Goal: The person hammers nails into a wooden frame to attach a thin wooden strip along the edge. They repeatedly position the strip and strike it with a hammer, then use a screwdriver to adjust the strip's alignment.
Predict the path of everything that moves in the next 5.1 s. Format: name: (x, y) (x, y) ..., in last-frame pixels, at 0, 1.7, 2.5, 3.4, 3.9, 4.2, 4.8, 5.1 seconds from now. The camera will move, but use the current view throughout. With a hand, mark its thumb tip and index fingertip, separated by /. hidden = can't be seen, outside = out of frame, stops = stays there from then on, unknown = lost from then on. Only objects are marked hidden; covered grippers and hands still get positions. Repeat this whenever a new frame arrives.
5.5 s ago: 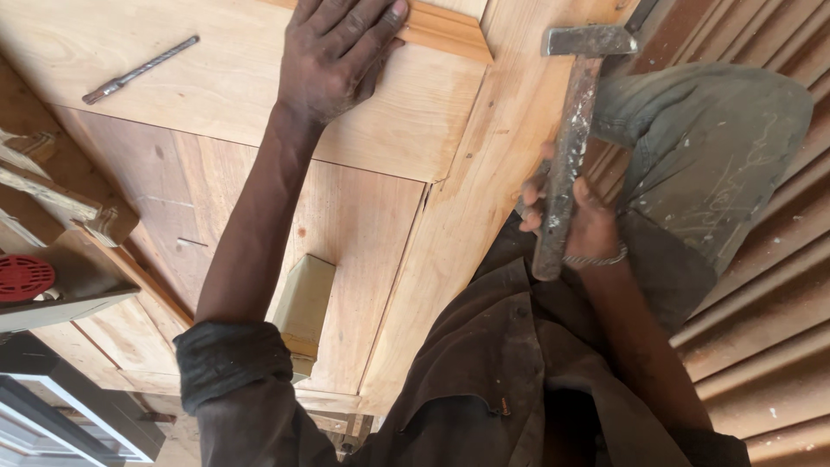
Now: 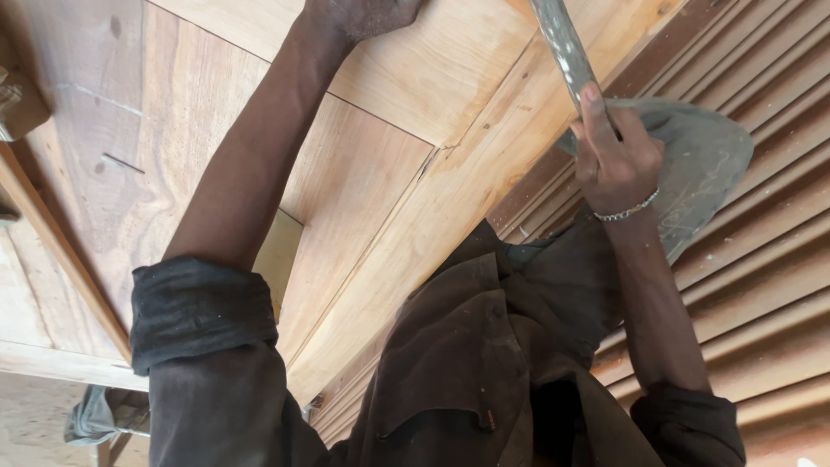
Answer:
metal hammer with paint-flecked handle: (560, 39) outside outside hidden hidden hidden hidden hidden
right hand: (577, 120)/(590, 84) (624, 22)/outside outside unknown

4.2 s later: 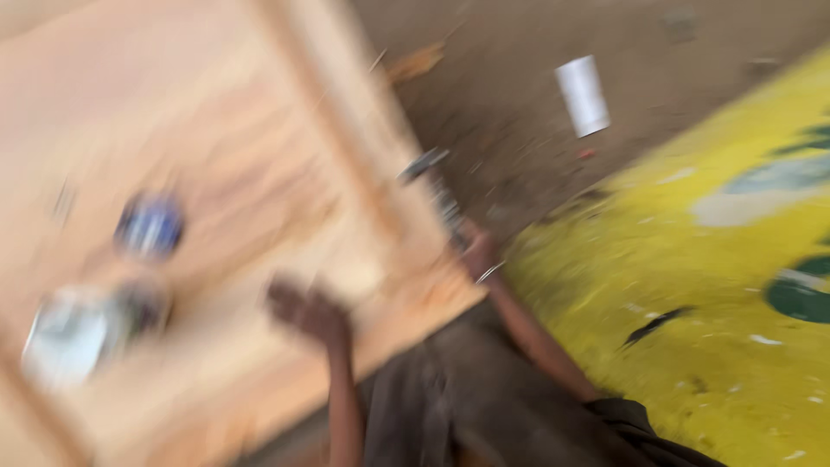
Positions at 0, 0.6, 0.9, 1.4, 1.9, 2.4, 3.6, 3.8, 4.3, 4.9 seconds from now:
metal hammer with paint-flecked handle: (445, 205) (408, 220) (404, 228) (431, 74) outside outside outside outside outside outside
right hand: (444, 237)/(452, 226) (414, 252)/(429, 242) (420, 264)/(428, 254) (451, 91)/(449, 84) outside outside outside outside outside outside

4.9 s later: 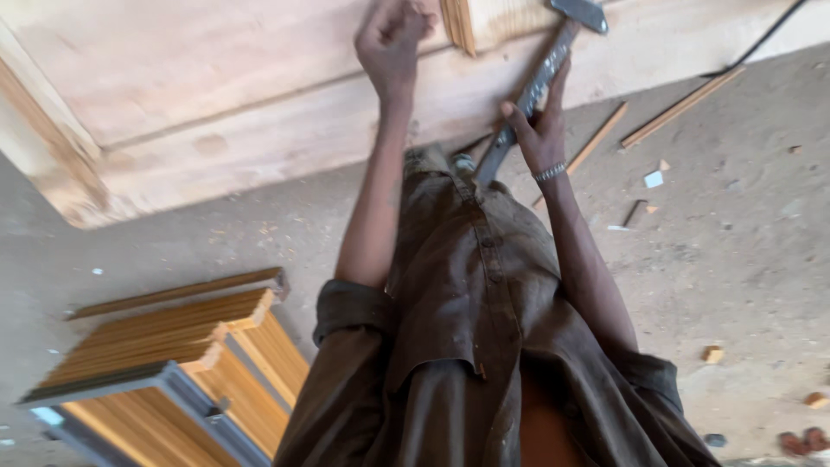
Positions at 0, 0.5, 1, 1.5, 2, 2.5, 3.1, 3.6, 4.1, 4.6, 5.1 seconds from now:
metal hammer with paint-flecked handle: (536, 88) (560, 84) outside outside outside outside outside outside outside outside outside
left hand: (409, 6)/(409, 6) (444, 35)/(433, 23) (457, 17)/(437, 13) outside/(422, 4) outside/(417, 5) outside outside outside outside (477, 5)/(455, 25) (475, 4)/(458, 25)
right hand: (506, 104)/(573, 58) (546, 112)/(586, 44) (600, 11)/outside outside outside outside outside outside outside outside outside

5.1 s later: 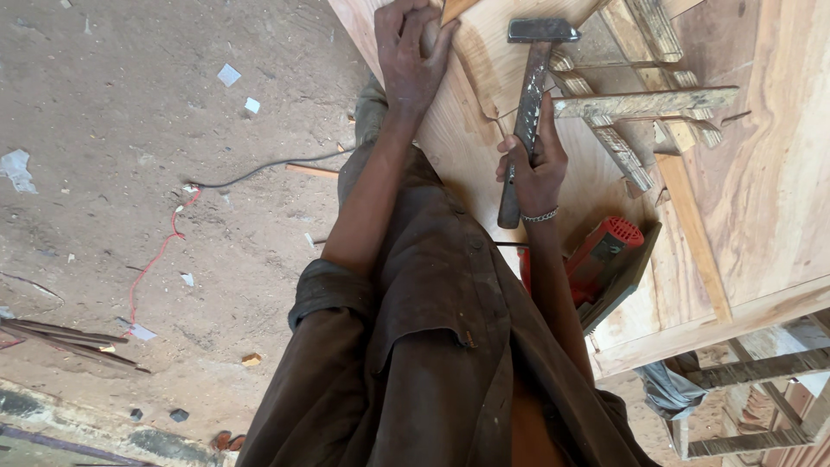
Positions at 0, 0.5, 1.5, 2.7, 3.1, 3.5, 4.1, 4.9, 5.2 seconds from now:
metal hammer with paint-flecked handle: (528, 110) (531, 116) (535, 108) (560, 43) (545, 26) (544, 43) (564, 78) (556, 79) (554, 76)
left hand: (454, 25)/(434, 14) (460, 23)/(440, 10) (474, 6)/outside (459, 12)/outside (466, 1)/outside (459, 2)/outside outside outside outside
right hand: (510, 141)/(550, 93) (519, 176)/(516, 154) (520, 175)/(550, 137) (555, 119)/(579, 70) (545, 126)/(570, 74) (534, 130)/(565, 82) (518, 144)/(558, 119) (494, 134)/(537, 118) (492, 134)/(535, 118)

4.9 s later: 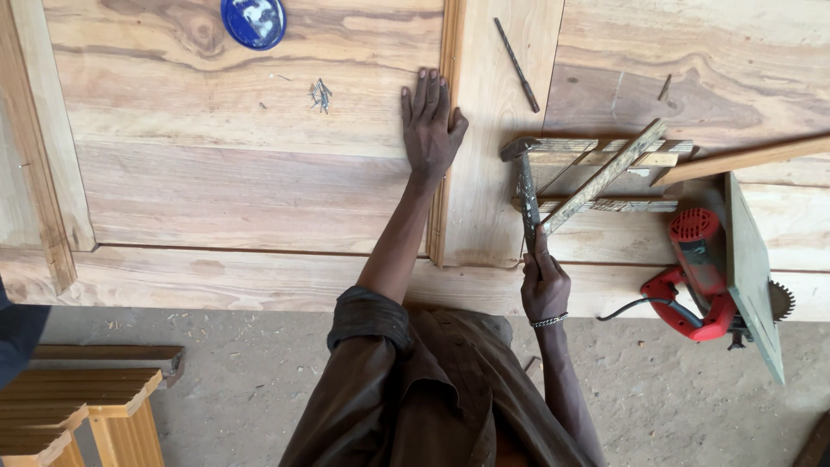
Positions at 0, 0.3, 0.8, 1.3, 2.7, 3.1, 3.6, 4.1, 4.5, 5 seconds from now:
metal hammer with paint-flecked handle: (528, 197) (526, 196) (551, 47) outside (500, 146) (492, 165) (487, 180) stops
left hand: (457, 108)/(443, 76) (455, 108)/(440, 73) (470, 12)/outside (467, 32)/outside (448, 136)/(427, 97) (439, 143)/(430, 118) outside outside (457, 385)/(455, 394) (447, 238)/(432, 200)
right hand: (531, 256)/(543, 224) (531, 255)/(543, 223) (563, 138)/(575, 98) outside (487, 196)/(512, 170) (477, 215)/(505, 188) (476, 231)/(495, 202) (489, 235)/(496, 214) (471, 232)/(500, 199) (465, 226)/(495, 198)

